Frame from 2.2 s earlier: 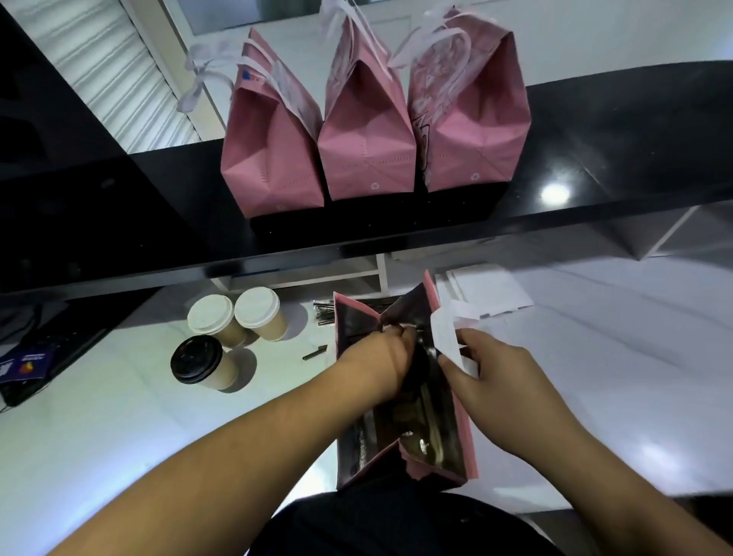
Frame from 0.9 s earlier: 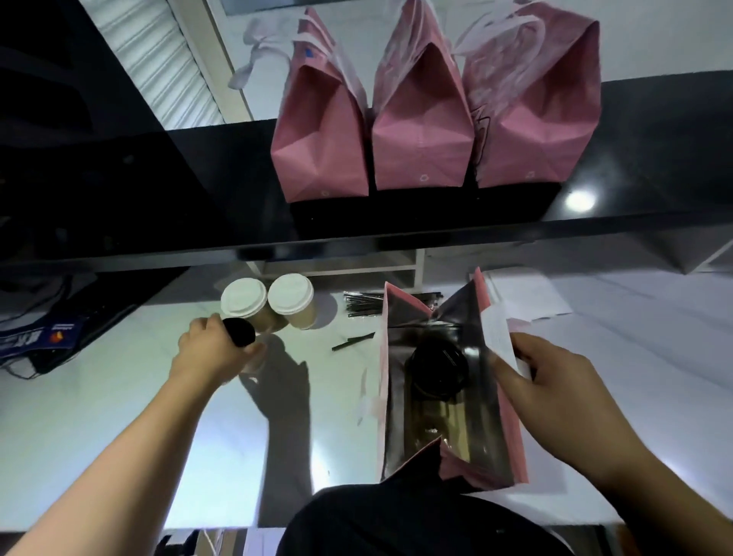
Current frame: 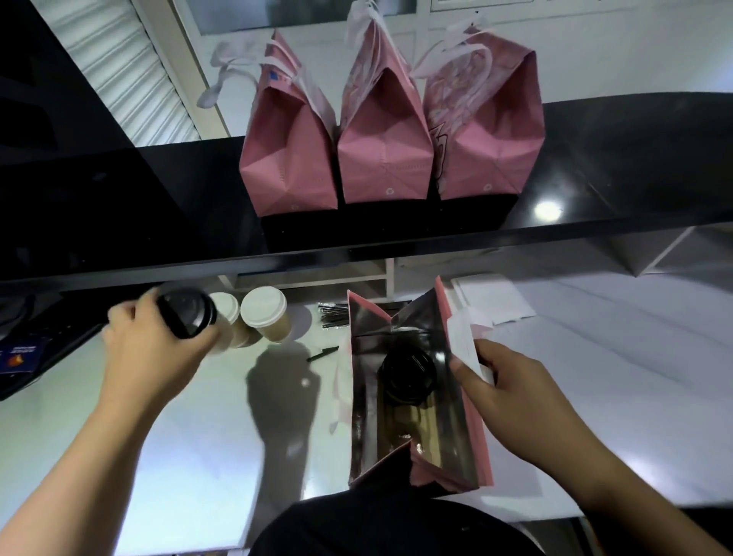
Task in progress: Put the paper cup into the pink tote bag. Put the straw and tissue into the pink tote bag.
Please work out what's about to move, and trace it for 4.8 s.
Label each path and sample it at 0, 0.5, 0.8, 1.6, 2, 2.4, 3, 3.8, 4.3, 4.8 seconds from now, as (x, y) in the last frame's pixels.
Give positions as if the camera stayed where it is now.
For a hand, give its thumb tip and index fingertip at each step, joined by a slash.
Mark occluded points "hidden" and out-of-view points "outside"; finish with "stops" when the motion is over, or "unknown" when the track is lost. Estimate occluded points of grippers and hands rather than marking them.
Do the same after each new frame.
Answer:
pink tote bag: (415, 392) (432, 408) (432, 396) (418, 395) (435, 385) (440, 378) (432, 366) (435, 375) (441, 383) (442, 386)
paper cup with black lid: (189, 315) (424, 370) (440, 413) (421, 450) (430, 424) stops
wrapped black straws: (323, 353) (323, 353) (323, 353) (323, 353) (323, 353) (323, 353) (366, 332) (317, 314) (386, 364) hidden
left hand: (214, 330)/(160, 293) (425, 413)/(439, 322) (427, 445)/(448, 366) (403, 423)/(429, 407) (456, 387)/(455, 365) (335, 326)/(337, 322) (345, 346)/(358, 345) (328, 317)/(329, 312) (408, 355)/(397, 361) (457, 378)/(445, 374)
right hand: (455, 359)/(447, 357) (462, 355)/(467, 374) (473, 358)/(492, 387) (469, 369)/(462, 377) (485, 350)/(493, 387) (499, 340)/(514, 378) (497, 326)/(501, 360) (484, 344)/(501, 384) (490, 342)/(509, 385) (496, 342)/(530, 383)

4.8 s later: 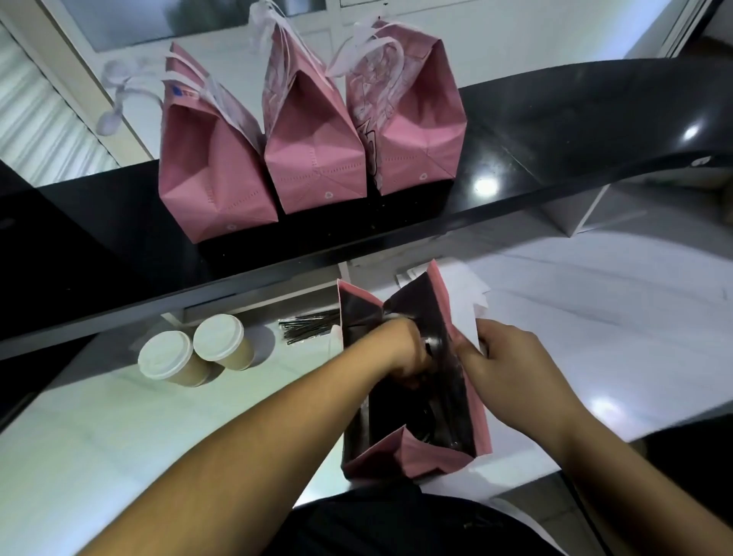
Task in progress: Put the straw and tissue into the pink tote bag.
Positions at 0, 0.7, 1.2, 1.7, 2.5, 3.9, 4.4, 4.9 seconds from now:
pink tote bag: (412, 384) (453, 371) (547, 341) (577, 305) (566, 292) (585, 315) (578, 315) (548, 325)
white tissue: hidden hidden hidden hidden hidden (570, 312) (553, 330) (553, 330)
left hand: (427, 370)/(415, 368) (370, 265)/(377, 260) (404, 272)/(406, 277) (426, 278)/(432, 278) (424, 259)/(426, 262) (526, 281)/(532, 259) (505, 263)/(525, 253) (446, 287)/(454, 283)
right hand: (455, 330)/(493, 363) (507, 312)/(525, 346) (599, 277)/(597, 312) (636, 255)/(623, 284) (623, 247)/(614, 275) (612, 264)/(641, 293) (599, 270)/(633, 291) (574, 262)/(606, 274)

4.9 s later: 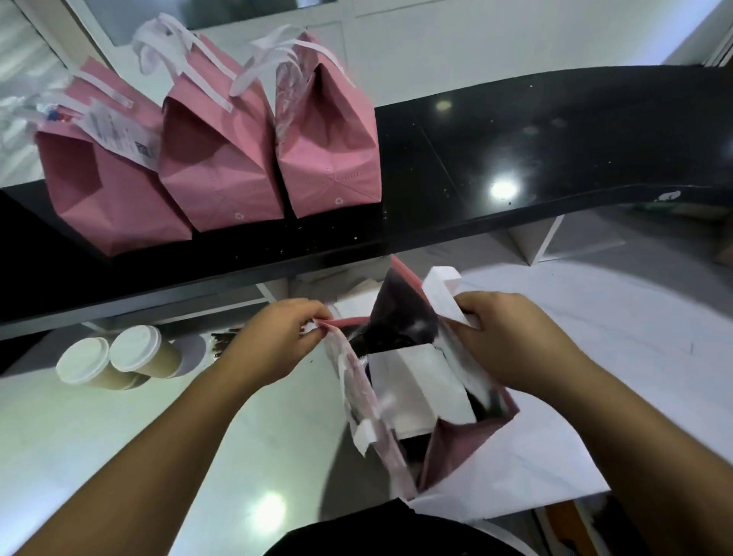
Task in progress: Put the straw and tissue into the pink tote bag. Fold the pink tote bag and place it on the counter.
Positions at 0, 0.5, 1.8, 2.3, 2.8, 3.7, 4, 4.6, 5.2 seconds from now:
pink tote bag: (415, 384) (326, 391) (288, 394) (290, 402) (293, 402) (292, 402) (294, 398) (295, 398) (292, 405)
left hand: (327, 327)/(334, 324) (244, 419)/(253, 414) (223, 412)/(238, 379) (222, 398)/(224, 366) (222, 397)/(239, 376) (270, 357)/(281, 347) (303, 409)/(305, 396) (337, 434)/(320, 445) (269, 397)/(269, 423)
right hand: (448, 318)/(475, 337) (337, 312)/(335, 321) (355, 388)/(338, 357) (351, 365)/(350, 315) (354, 366)/(346, 354) (304, 348)/(310, 344) (310, 339)/(310, 339) (309, 339)/(309, 337) (306, 348)/(311, 344)

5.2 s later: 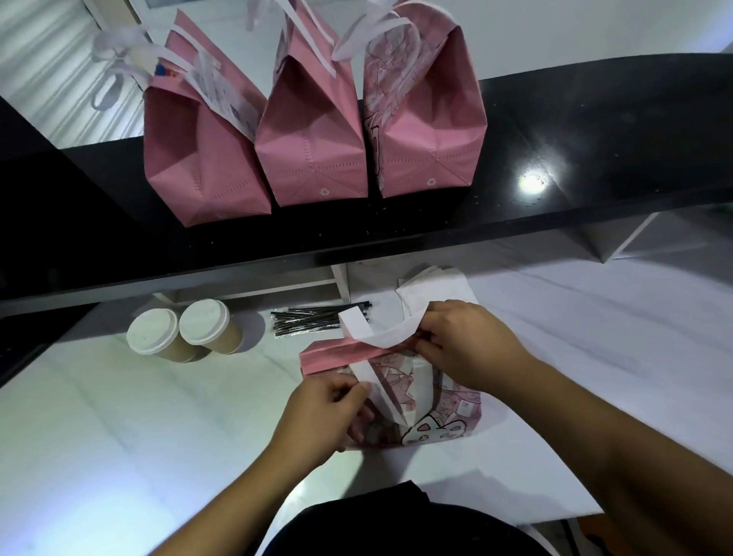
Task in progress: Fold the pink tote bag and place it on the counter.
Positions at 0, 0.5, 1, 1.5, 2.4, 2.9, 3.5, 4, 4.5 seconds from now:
pink tote bag: (392, 392) (394, 392) (399, 394) (398, 398) (392, 396) (396, 402) (555, 344) (663, 79) (561, 53)
left hand: (366, 382)/(367, 409) (356, 404)/(344, 422) (393, 347)/(399, 335) (380, 354)/(389, 344) (313, 369)/(326, 350) (347, 367)/(369, 344) (429, 209)/(440, 206) (631, 142)/(606, 87) (563, 88)/(536, 51)
right hand: (409, 334)/(408, 331) (414, 336)/(413, 336) (411, 341)/(406, 336) (421, 347)/(425, 346) (462, 355)/(455, 342) (457, 370)/(427, 361) (623, 235)/(657, 262) outside outside

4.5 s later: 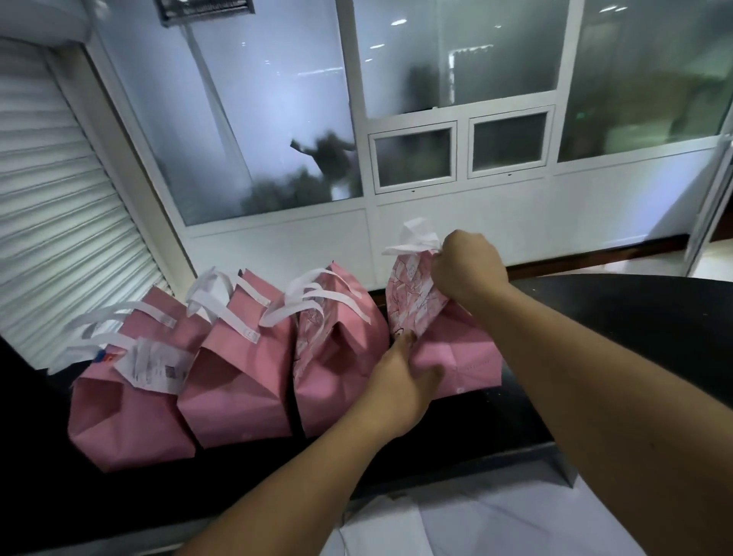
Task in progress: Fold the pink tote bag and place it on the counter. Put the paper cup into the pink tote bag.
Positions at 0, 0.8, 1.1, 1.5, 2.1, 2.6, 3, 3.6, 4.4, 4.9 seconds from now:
left hand: (435, 363)/(415, 325) (423, 433)/(408, 382) (421, 514)/(417, 464) outside unknown
right hand: (437, 253)/(451, 266) (451, 309)/(477, 331) (516, 501)/(524, 493) outside unknown

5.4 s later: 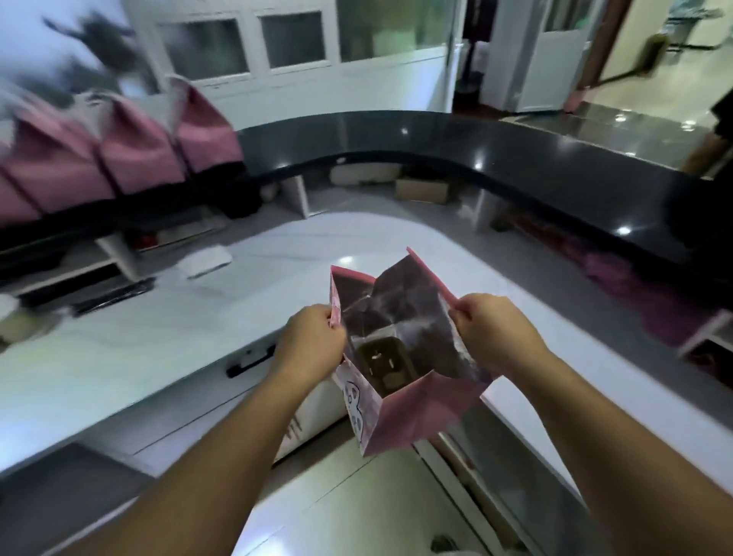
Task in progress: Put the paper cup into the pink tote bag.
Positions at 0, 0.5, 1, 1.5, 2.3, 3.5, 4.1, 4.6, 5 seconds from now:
pink tote bag: (407, 355) (258, 317) (169, 297) (125, 292) (119, 298) (122, 299) (113, 297) stops
paper cup with white lid: hidden (3, 318) (3, 318) (3, 318) (3, 318) outside (116, 289) (136, 301) (136, 306)
left hand: (336, 322)/(345, 339) (171, 307)/(186, 311) (77, 283)/(93, 290) (26, 277)/(34, 284) outside/(8, 287) outside (93, 288)/(103, 266) (119, 298)/(128, 274) (111, 301)/(128, 277)
right hand: (455, 306)/(456, 327) (286, 260)/(286, 271) (179, 243)/(180, 251) (124, 243)/(125, 251) (96, 250)/(100, 255) (96, 253)/(99, 262) (103, 251)/(111, 252) stops

